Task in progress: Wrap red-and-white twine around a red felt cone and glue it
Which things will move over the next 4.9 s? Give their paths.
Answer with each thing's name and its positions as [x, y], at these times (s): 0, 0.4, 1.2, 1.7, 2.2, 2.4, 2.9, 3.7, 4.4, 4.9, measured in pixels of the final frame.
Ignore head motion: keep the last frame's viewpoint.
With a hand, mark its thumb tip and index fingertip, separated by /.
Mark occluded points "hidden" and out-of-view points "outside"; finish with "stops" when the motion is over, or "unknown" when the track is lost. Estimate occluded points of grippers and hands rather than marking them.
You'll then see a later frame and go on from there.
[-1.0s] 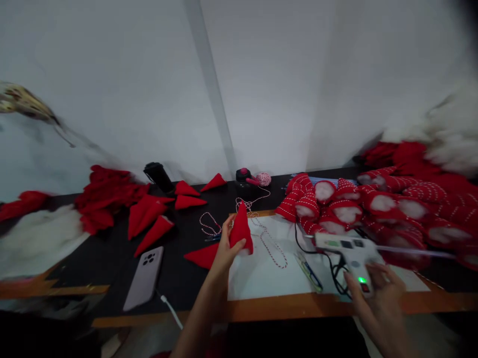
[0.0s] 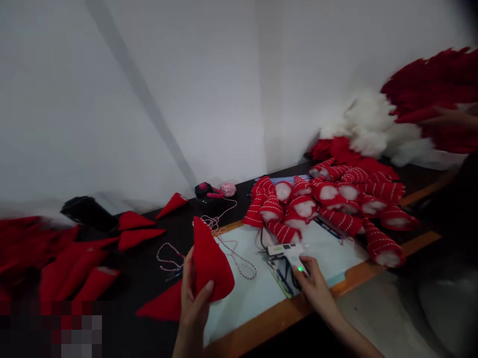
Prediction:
red felt cone: [210, 264] [230, 257] [211, 258] [228, 235] [237, 227] [242, 225] [246, 244] [248, 254] [258, 257] [256, 256]
white hot glue gun: [290, 257] [295, 254] [290, 274] stops
red-and-white twine: [238, 259] [238, 259] [235, 269] [215, 247] [232, 236] [228, 229] [227, 229] [231, 231] [239, 237] [239, 238]
left hand: [211, 275]/[193, 249] [226, 272]/[213, 239] [219, 273]/[195, 256] [211, 253]/[217, 246] [232, 232]/[227, 232] [226, 232]/[227, 234] [222, 233]/[227, 240] [225, 236]/[229, 248] [234, 240]/[237, 252] [234, 242]/[238, 252]
right hand: [296, 266]/[297, 260] [298, 251]/[294, 238] [226, 316]/[230, 299] [229, 256]/[231, 220] [244, 242]/[243, 215] [246, 241]/[246, 213] [246, 256]/[246, 223] [251, 252]/[249, 224] [257, 249]/[250, 228] [257, 248]/[253, 227]

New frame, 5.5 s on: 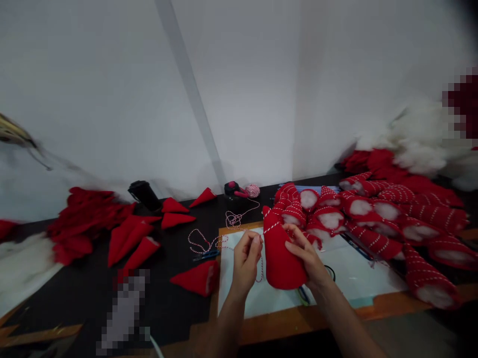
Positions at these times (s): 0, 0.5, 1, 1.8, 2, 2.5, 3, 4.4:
red-and-white twine: [261, 236] [267, 238] [264, 239] [268, 242] [267, 241] [266, 244] [273, 244] [267, 239]
left hand: [259, 236]/[260, 247] [266, 240]/[268, 248] [265, 241]/[265, 251] [267, 241]/[267, 253] [267, 241]/[268, 251] [266, 243]/[266, 254] [273, 246]/[275, 252] [268, 244]/[268, 236]
right hand: [285, 242]/[282, 230] [277, 252]/[276, 228] [282, 249]/[276, 236] [285, 251]/[283, 231] [284, 248]/[279, 233] [292, 243]/[284, 235] [284, 255]/[284, 231] [283, 256]/[285, 234]

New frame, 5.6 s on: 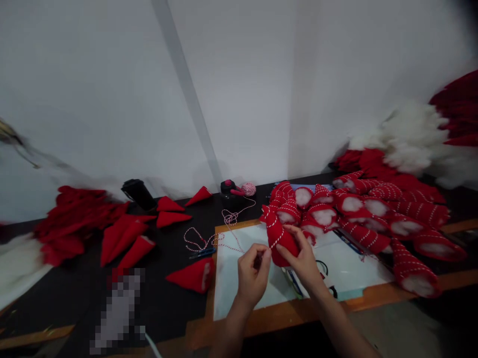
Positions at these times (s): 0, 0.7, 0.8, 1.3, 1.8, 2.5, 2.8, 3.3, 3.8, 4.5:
red felt cone: [279, 239] [278, 249] [278, 250] [281, 248] [270, 236] [278, 239] [287, 240] [276, 234] [275, 230] [293, 247]
red-and-white twine: [270, 249] [265, 246] [265, 247] [265, 248] [248, 254] [258, 236] [264, 240] [266, 259] [286, 290] [257, 243]
left hand: [268, 252]/[271, 258] [264, 246]/[265, 255] [265, 247]/[265, 256] [265, 248]/[264, 256] [269, 254]/[269, 256] [256, 239]/[259, 247] [261, 238]/[262, 248] [264, 259]/[267, 269] [281, 302]/[286, 305] [254, 242]/[253, 250]
right hand: [279, 244]/[284, 228] [283, 245]/[275, 234] [283, 243]/[275, 233] [280, 236]/[275, 228] [282, 225]/[276, 220] [284, 224]/[283, 214] [294, 221]/[279, 217] [281, 226]/[286, 211] [284, 222]/[291, 208] [299, 225]/[291, 217]

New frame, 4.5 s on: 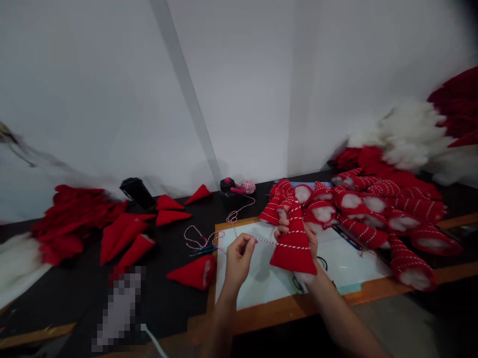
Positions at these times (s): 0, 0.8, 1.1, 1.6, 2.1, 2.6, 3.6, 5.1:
red felt cone: [294, 244] [281, 226] [285, 233] [297, 245] [270, 247] [259, 272] [273, 268] [276, 267]
white hot glue gun: [302, 267] [302, 267] [302, 267] [302, 267] [302, 267] [302, 267] [309, 253] [328, 301]
red-and-white twine: [258, 240] [281, 261] [264, 248] [271, 247] [257, 264] [241, 288] [246, 282] [253, 281]
left hand: [254, 238]/[254, 247] [281, 270]/[283, 279] [262, 250]/[262, 260] [271, 250]/[272, 249] [253, 272]/[257, 263] [259, 300]/[262, 289] [270, 294]/[275, 284] [276, 291]/[282, 284]
right hand: [299, 222]/[291, 214] [296, 217]/[299, 204] [297, 218]/[298, 206] [305, 222]/[292, 214] [274, 225]/[265, 223] [273, 298]/[267, 292] [316, 267]/[325, 253] [338, 330]/[330, 322]

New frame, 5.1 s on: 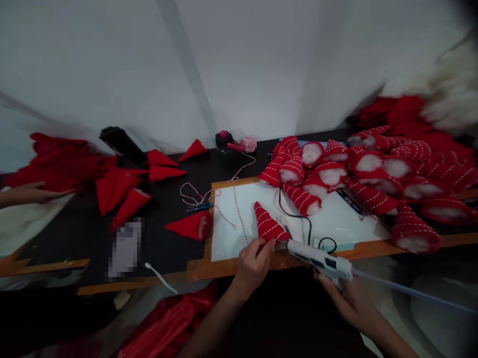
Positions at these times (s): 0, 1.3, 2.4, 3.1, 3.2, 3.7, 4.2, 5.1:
white hot glue gun: [323, 264] [305, 249] [298, 234] [291, 223] [293, 223] [285, 212] [280, 210] [323, 225]
red-and-white twine: [246, 237] [241, 226] [237, 220] stops
right hand: [323, 281]/[316, 273] [307, 267]/[303, 253] [299, 251]/[299, 245] [291, 237]/[293, 237] [292, 237]/[294, 237] [286, 223]/[287, 219] [282, 221]/[282, 212] [324, 229]/[332, 241]

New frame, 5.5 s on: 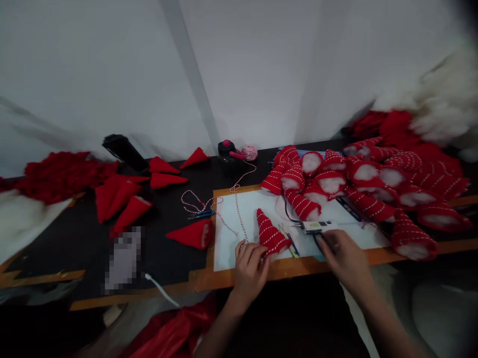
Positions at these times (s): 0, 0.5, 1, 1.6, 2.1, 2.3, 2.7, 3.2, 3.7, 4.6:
red felt cone: [270, 234] [257, 237] [254, 237] [254, 237] [254, 237] [254, 237] [254, 237] [254, 237] [259, 235] [264, 235]
white hot glue gun: [321, 230] [327, 236] [327, 236] [327, 236] [327, 236] [327, 236] [327, 236] [327, 236] [324, 231] [314, 262]
red-and-white twine: [243, 233] [241, 241] [245, 256] [245, 262] [245, 263] [246, 264] [245, 264] [225, 257] [235, 224] [235, 224]
small thread snips: [290, 244] [294, 243] [264, 260] [257, 262] [254, 264] [253, 263] [253, 262] [279, 253] [290, 259] hidden
left hand: [266, 255]/[268, 251] [251, 257]/[253, 249] [243, 262]/[247, 257] [244, 267]/[244, 266] [246, 270]/[246, 271] [246, 270]/[247, 272] [245, 271]/[247, 273] [220, 259]/[218, 252] [254, 251]/[262, 251] [273, 245]/[272, 245]
right hand: [318, 241]/[322, 237] [307, 251]/[297, 241] [278, 269]/[266, 258] [261, 267]/[259, 261] [263, 269]/[257, 262] [263, 269]/[255, 261] [262, 270]/[254, 263] [280, 260]/[277, 247] [327, 239]/[335, 232] [319, 281]/[314, 270]

